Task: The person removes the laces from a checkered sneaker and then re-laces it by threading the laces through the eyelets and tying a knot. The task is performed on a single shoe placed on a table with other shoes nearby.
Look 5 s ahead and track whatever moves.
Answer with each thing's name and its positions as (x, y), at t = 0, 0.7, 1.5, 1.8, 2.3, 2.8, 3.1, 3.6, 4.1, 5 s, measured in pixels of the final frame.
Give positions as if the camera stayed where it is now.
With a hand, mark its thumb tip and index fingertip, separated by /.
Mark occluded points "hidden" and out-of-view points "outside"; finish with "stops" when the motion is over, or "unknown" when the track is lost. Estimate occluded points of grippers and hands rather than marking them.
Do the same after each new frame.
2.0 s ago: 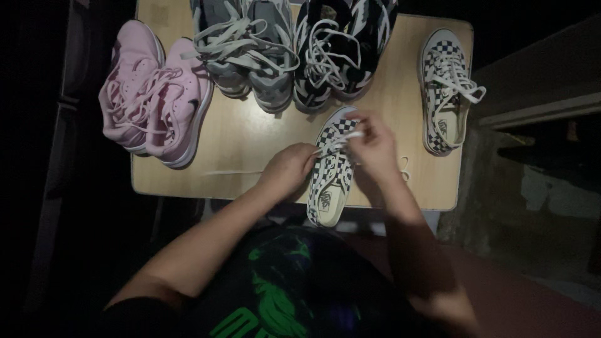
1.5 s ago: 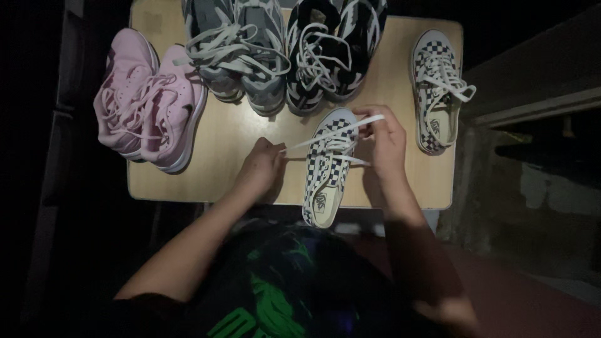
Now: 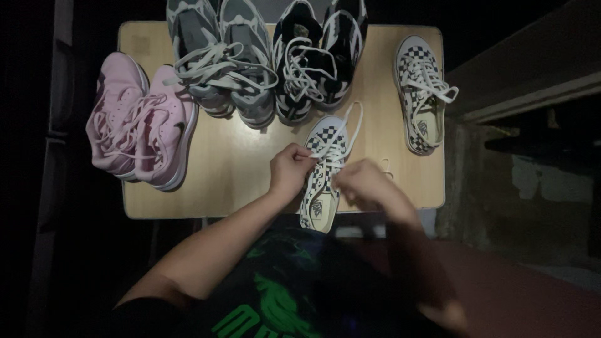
white shoelace: (331, 154) (335, 149) (352, 170) (347, 167) (333, 160) (333, 158) (334, 155) (339, 144) (338, 156) (338, 141)
left hand: (315, 158)/(310, 156) (322, 154)/(313, 152) (325, 162)/(315, 154) (328, 163)/(317, 155) (319, 168)/(316, 147) (317, 171)/(318, 157) (323, 179)/(333, 165) (323, 146)/(329, 108) (316, 150)/(326, 116) (302, 143)/(310, 114)
right hand: (336, 172)/(339, 183) (324, 163)/(328, 163) (512, 219)/(502, 213) (541, 215)/(529, 216) (338, 178)/(348, 170) (351, 175)/(353, 163) (351, 165)/(356, 161) (385, 161)/(378, 159) (365, 167)/(378, 137) (403, 155)/(401, 152)

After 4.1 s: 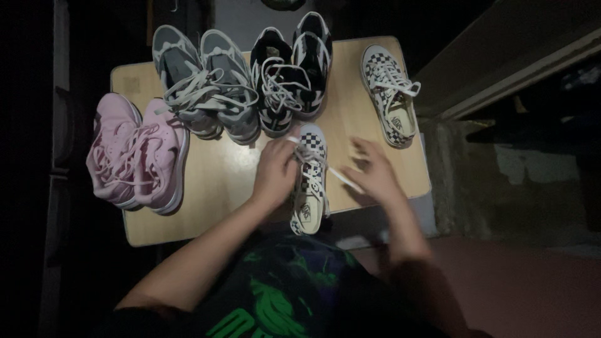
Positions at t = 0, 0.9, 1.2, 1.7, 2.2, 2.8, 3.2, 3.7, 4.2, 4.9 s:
black-and-white checkered sneaker: (310, 178) (307, 178) (307, 179) (309, 180) (309, 181) (308, 181) (300, 182) (300, 182) (295, 181) (313, 180)
white shoelace: (314, 161) (314, 148) (315, 149) (315, 161) (314, 168) (313, 166) (308, 166) (294, 175) (297, 173) (311, 168)
left hand: (293, 157)/(297, 125) (279, 153)/(283, 125) (281, 153)/(285, 123) (302, 166)/(299, 143) (306, 180)/(305, 174) (308, 180)/(307, 175) (290, 172)/(288, 175) (153, 187)/(148, 188) (295, 198)/(283, 161) (264, 177)/(259, 177)
right hand: (343, 170)/(352, 140) (377, 154)/(376, 152) (388, 164)/(388, 162) (336, 164)/(332, 161) (327, 168)/(331, 166) (319, 171)/(327, 170) (340, 166)/(342, 165) (322, 188)/(326, 178) (298, 194)/(312, 159) (328, 185)/(332, 169)

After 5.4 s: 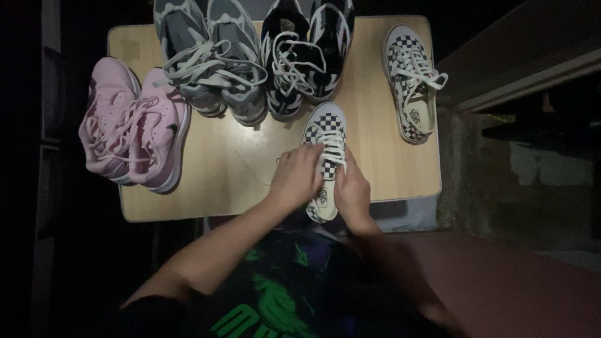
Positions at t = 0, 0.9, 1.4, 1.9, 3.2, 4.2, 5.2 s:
white shoelace: (332, 148) (339, 152) (348, 156) (387, 149) (343, 149) (338, 148) (332, 154)
left hand: (318, 170)/(319, 143) (318, 168)/(326, 151) (336, 166)/(337, 156) (393, 154)/(392, 150) (325, 174)/(330, 158) (327, 163)/(323, 158) (303, 160)/(304, 155)
right hand: (339, 166)/(345, 145) (390, 167)/(389, 166) (450, 186)/(449, 177) (413, 162)/(406, 155) (368, 157)/(364, 151) (361, 152)/(360, 151) (344, 166)/(376, 143)

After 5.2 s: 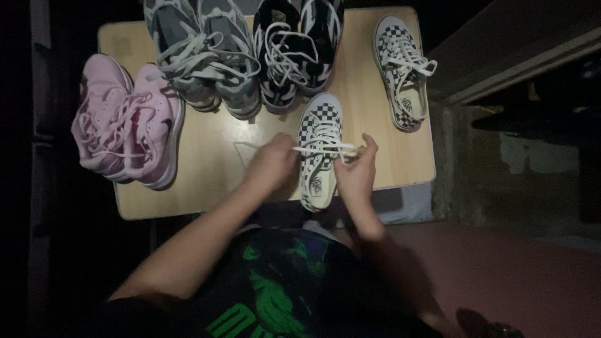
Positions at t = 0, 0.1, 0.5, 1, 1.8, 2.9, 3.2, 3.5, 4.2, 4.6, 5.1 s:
white shoelace: (323, 146) (321, 149) (320, 147) (325, 136) (316, 135) (318, 138) (318, 134) (324, 133) (322, 134) (330, 136) (334, 147)
left hand: (295, 153)/(295, 147) (270, 159)/(272, 147) (285, 167)/(284, 148) (303, 157)/(299, 142) (306, 142)/(304, 133) (306, 141)/(307, 138) (307, 136)/(307, 141) (309, 138)/(305, 146) (312, 143)/(304, 146) (321, 139)/(317, 131) (311, 139)/(316, 134)
right hand: (336, 157)/(367, 134) (339, 158)/(369, 136) (335, 156)/(343, 139) (334, 156)/(345, 131) (327, 132)/(326, 125) (327, 128)/(326, 132) (324, 158)/(326, 159) (323, 157)/(327, 162) (317, 152)/(317, 153) (328, 153)/(329, 153) (405, 201)/(400, 207)

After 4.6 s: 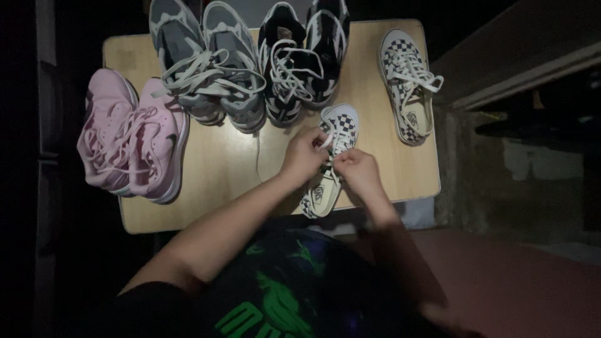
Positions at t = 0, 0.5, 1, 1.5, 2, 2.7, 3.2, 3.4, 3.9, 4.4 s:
white shoelace: (335, 146) (339, 156) (338, 152) (332, 151) (330, 156) (329, 152) (329, 155) (330, 154) (338, 153) (341, 158)
left hand: (327, 149)/(323, 142) (317, 149)/(322, 145) (328, 165)/(320, 126) (319, 162)/(316, 149) (317, 173)/(314, 166) (281, 178)/(279, 175) (312, 159)/(315, 156) (311, 161)/(315, 155) (324, 165)/(321, 151) (326, 170)/(337, 153)
right hand: (333, 162)/(334, 162) (409, 209)/(405, 215) (347, 165)/(353, 164) (336, 187)/(361, 164) (327, 173)/(332, 157) (366, 138)/(359, 153) (323, 177)/(318, 173) (322, 173)/(320, 170) (338, 175)/(339, 175) (439, 210)/(446, 208)

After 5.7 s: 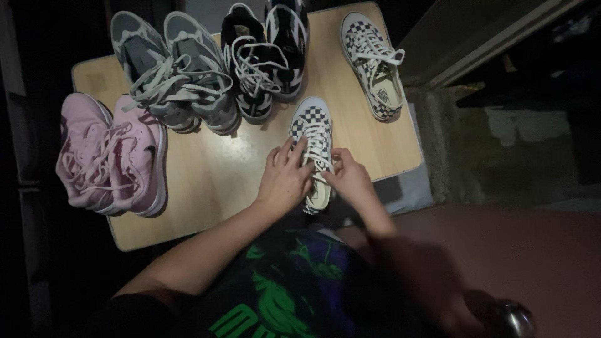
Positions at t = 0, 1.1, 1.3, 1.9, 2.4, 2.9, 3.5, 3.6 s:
white shoelace: (318, 150) (325, 149) (326, 148) (320, 144) (317, 146) (309, 157) (309, 146) (308, 145)
left hand: (308, 181)/(307, 170) (308, 167)/(321, 153) (309, 170)/(320, 152) (320, 163)/(320, 155) (311, 164)/(308, 159) (242, 179)/(240, 174) (299, 161)/(289, 140) (291, 157)/(285, 136)
right hand: (323, 175)/(332, 155) (364, 174)/(366, 168) (399, 166)/(401, 165) (343, 155)/(342, 147) (345, 147)/(348, 144) (310, 174)/(329, 139) (319, 164)/(334, 140) (323, 162)/(337, 136)

